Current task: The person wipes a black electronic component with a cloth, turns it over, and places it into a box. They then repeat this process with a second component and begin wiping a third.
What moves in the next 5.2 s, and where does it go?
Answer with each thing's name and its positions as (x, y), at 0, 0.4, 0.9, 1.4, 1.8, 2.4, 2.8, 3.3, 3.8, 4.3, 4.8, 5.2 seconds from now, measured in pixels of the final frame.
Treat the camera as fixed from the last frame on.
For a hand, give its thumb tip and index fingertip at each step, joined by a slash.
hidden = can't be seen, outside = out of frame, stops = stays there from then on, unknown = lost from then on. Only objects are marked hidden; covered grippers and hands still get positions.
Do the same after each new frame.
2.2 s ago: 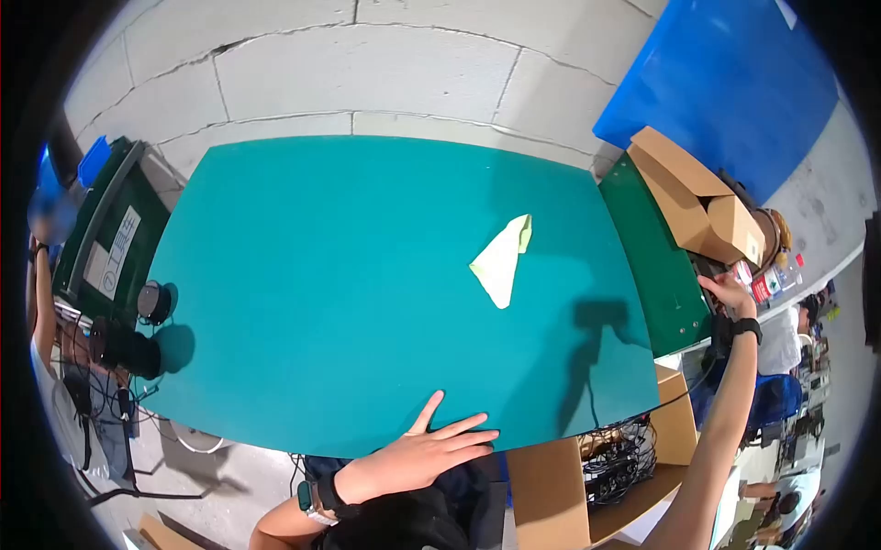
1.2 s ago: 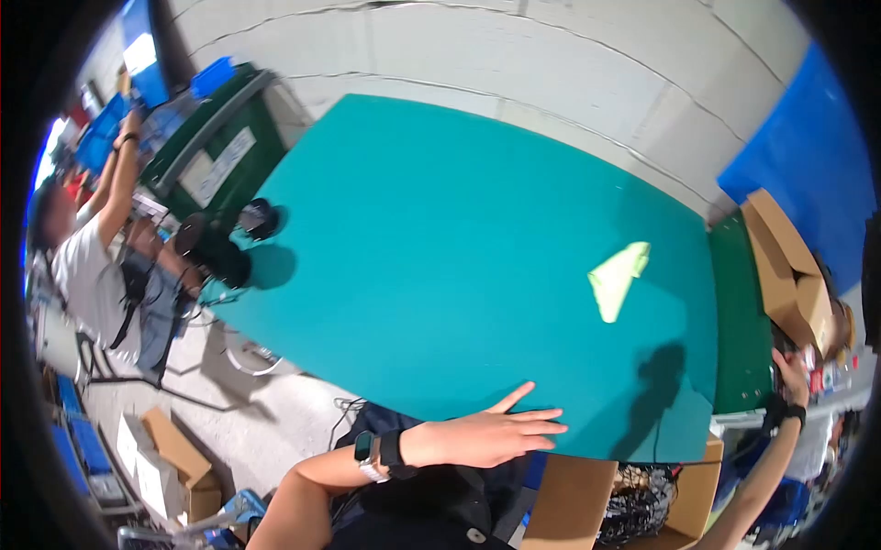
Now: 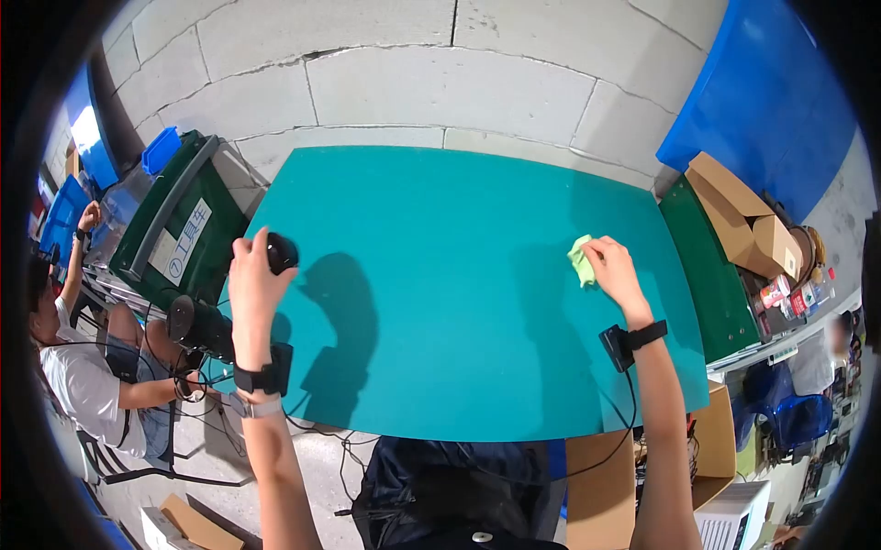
light green cloth: (582, 260) (552, 288) (521, 260) (496, 274) (504, 289) (505, 277) (508, 279) (513, 281) (514, 279) (513, 267) (524, 274) (525, 276)
round black component with cable: (278, 253) (432, 256) (471, 268) (474, 259) (484, 266) (487, 266) (489, 267) (491, 269) (495, 270) (498, 267) (496, 274) (496, 280)
left hand: (287, 274)/(263, 230) (446, 277)/(413, 224) (460, 259)/(475, 259) (468, 267)/(467, 254) (485, 279)/(484, 257) (488, 285)/(484, 255) (489, 286)/(487, 257) (493, 288)/(491, 257) (483, 280)/(491, 259) (482, 279)/(491, 250) (492, 297)/(497, 264) (494, 304)/(503, 269)
right hand: (586, 253)/(586, 252) (560, 276)/(548, 265) (543, 248)/(556, 264) (506, 267)/(504, 262) (508, 273)/(511, 244) (505, 272)/(511, 241) (511, 266)/(514, 242) (516, 263)/(521, 248) (510, 271)/(517, 240) (494, 295)/(514, 239) (507, 289)/(518, 252) (516, 287)/(521, 250)

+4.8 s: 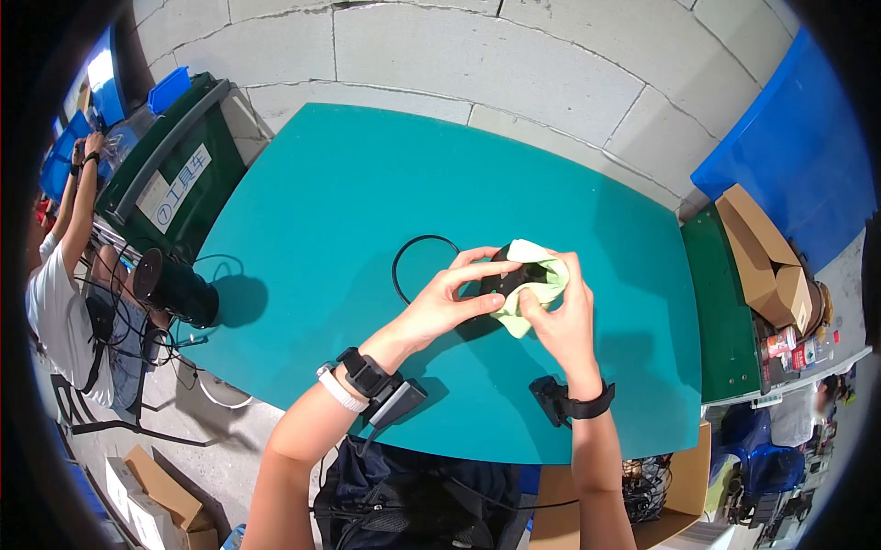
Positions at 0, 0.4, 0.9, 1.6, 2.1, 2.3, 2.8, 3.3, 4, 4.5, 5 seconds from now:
light green cloth: (542, 280) (543, 283) (543, 277) (533, 289) (555, 287) (535, 286) (521, 276) (513, 269) (521, 282) (530, 274) (536, 269)
round black component with cable: (511, 275) (510, 282) (512, 281) (517, 283) (518, 298) (516, 279) (506, 272) (486, 268) (496, 292) (498, 286) (498, 275)
left hand: (502, 301)/(514, 263) (504, 309)/(520, 270) (506, 313)/(525, 275) (499, 287)/(507, 265) (512, 325)/(525, 292) (500, 302)/(510, 265) (490, 278)/(500, 252) (459, 245)/(495, 238) (481, 268)/(505, 261) (512, 299)/(513, 257) (505, 287)/(503, 246)
right hand: (520, 295)/(540, 254) (531, 293)/(544, 252) (533, 294)/(544, 250) (502, 302)/(530, 254) (542, 282)/(544, 267) (521, 283)/(535, 253) (496, 302)/(524, 241) (513, 308)/(522, 238) (513, 298)/(515, 250) (527, 283)/(524, 256) (538, 274)/(528, 251)

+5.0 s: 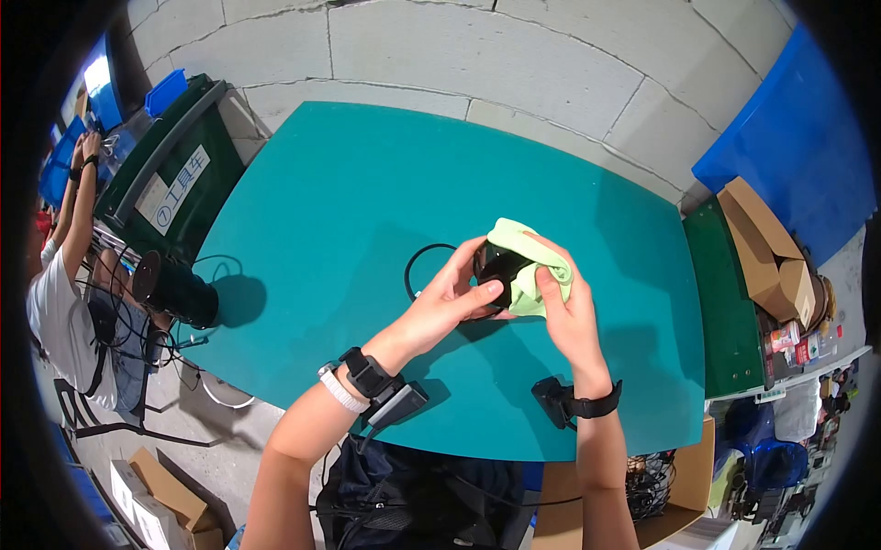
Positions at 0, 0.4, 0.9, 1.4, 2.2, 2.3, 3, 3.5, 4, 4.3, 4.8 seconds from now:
light green cloth: (535, 264) (542, 266) (549, 285) (539, 269) (510, 279) (511, 276) (533, 269) (574, 276) stops
round black component with cable: (497, 271) (499, 256) (509, 273) (494, 248) (370, 166) (325, 159) (164, 173) (261, 179) (375, 211) (383, 220) (414, 221)
left hand: (503, 282)/(502, 241) (492, 269)/(488, 230) (499, 282)/(498, 227) (486, 267)/(477, 225) (357, 186)/(352, 156) (312, 180)/(308, 156) (152, 201)/(159, 173) (236, 217)/(259, 177) (351, 236)/(341, 187) (364, 245)/(349, 192) (401, 243)/(384, 193)
right hand: (538, 269)/(527, 245) (533, 272)/(533, 235) (555, 268)/(534, 281) (528, 273)/(519, 260) (516, 285)/(512, 280) (520, 280)/(515, 279) (544, 269)/(540, 276) (649, 279)/(661, 268) (761, 335)/(770, 328) (758, 334)/(767, 322) (758, 336)/(770, 319)

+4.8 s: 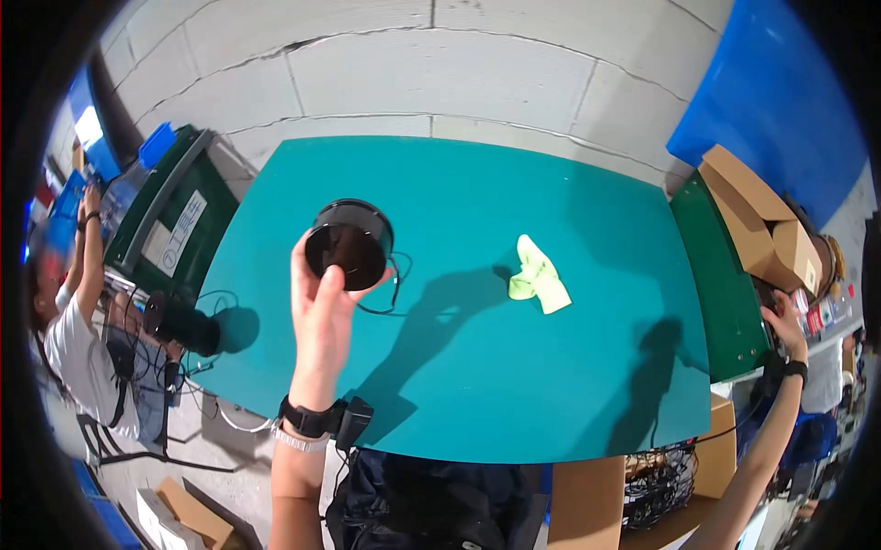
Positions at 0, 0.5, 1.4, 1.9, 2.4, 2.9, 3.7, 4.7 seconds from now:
round black component with cable: (348, 245) (386, 257) (434, 256) (438, 261) (441, 263) (436, 265) (448, 264) (430, 261)
left hand: (334, 266)/(325, 224) (372, 268)/(364, 238) (406, 269)/(412, 240) (409, 268)/(418, 252) (414, 272)/(417, 255) (420, 280)/(414, 253) (420, 276)/(430, 262) (397, 262)/(432, 242)
right hand: (763, 311)/(774, 290) (775, 276)/(784, 262) (459, 267)/(459, 237) (466, 269)/(465, 247) (471, 267)/(468, 245) (467, 272)/(458, 251) (475, 265)/(475, 244) (451, 294)/(447, 255)

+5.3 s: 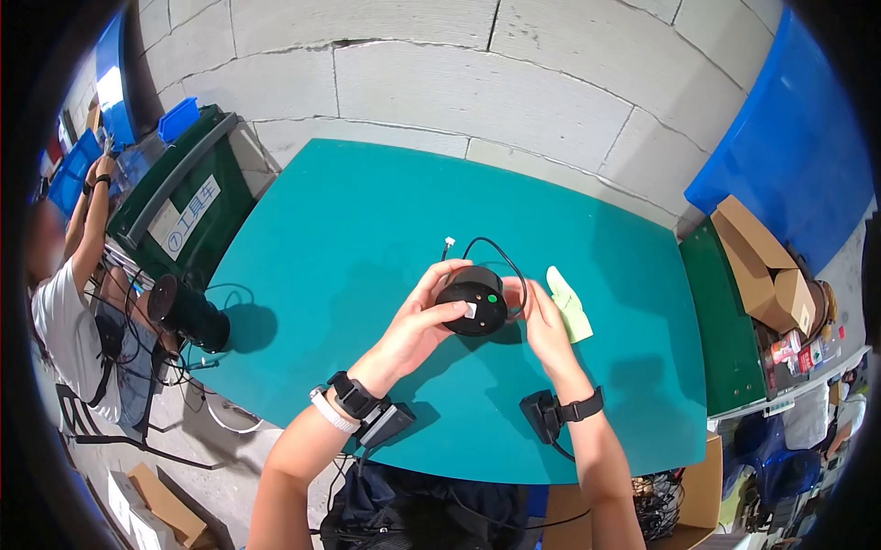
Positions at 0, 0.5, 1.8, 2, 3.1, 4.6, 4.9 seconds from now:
round black component with cable: (472, 301) (471, 315) (487, 335) (488, 322) (682, 486) hidden hidden
left hand: (465, 306)/(467, 264) (469, 339)/(485, 302) (491, 368)/(502, 317) (498, 354)/(499, 301) (498, 489)/(536, 469) (476, 490)/(513, 472) (478, 489)/(516, 472)
right hand: (529, 286)/(512, 273) (518, 300)/(508, 296) (524, 297)/(500, 304) (532, 300)/(507, 310) (687, 489)/(678, 487) (667, 467)/(679, 470) (663, 468)/(672, 470)

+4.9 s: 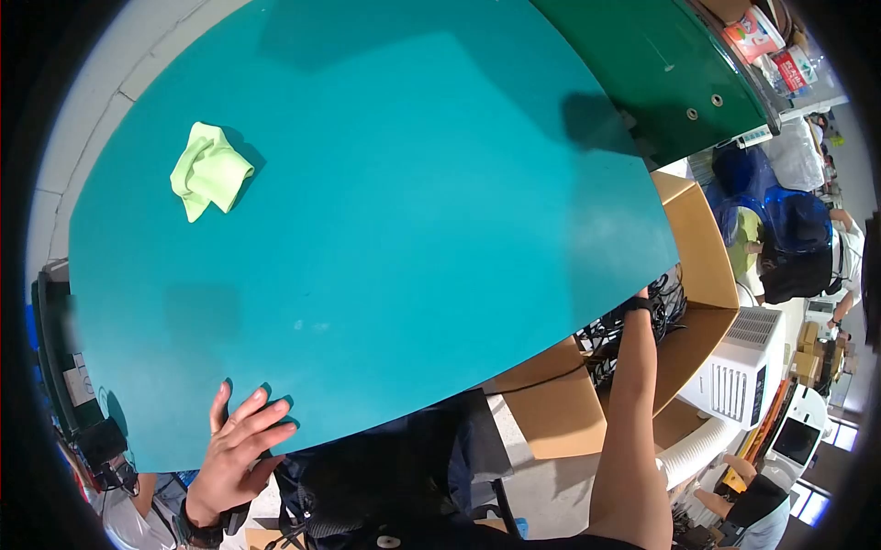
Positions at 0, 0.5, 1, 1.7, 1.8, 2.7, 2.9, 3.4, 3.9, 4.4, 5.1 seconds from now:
light green cloth: (209, 170) (209, 170) (209, 170) (200, 174) (214, 160) (98, 241) (80, 291) (105, 321) (117, 322) (112, 334) (114, 324)
round black component with cable: (94, 444) (94, 444) (94, 444) (94, 444) (94, 444) (63, 385) (107, 314) (130, 321) (130, 326) (136, 335) (131, 329)
right hand: (635, 243)/(650, 242) (608, 268)/(621, 259) (653, 256)/(660, 249) (196, 227)/(170, 198) (206, 211)/(182, 186) unknown

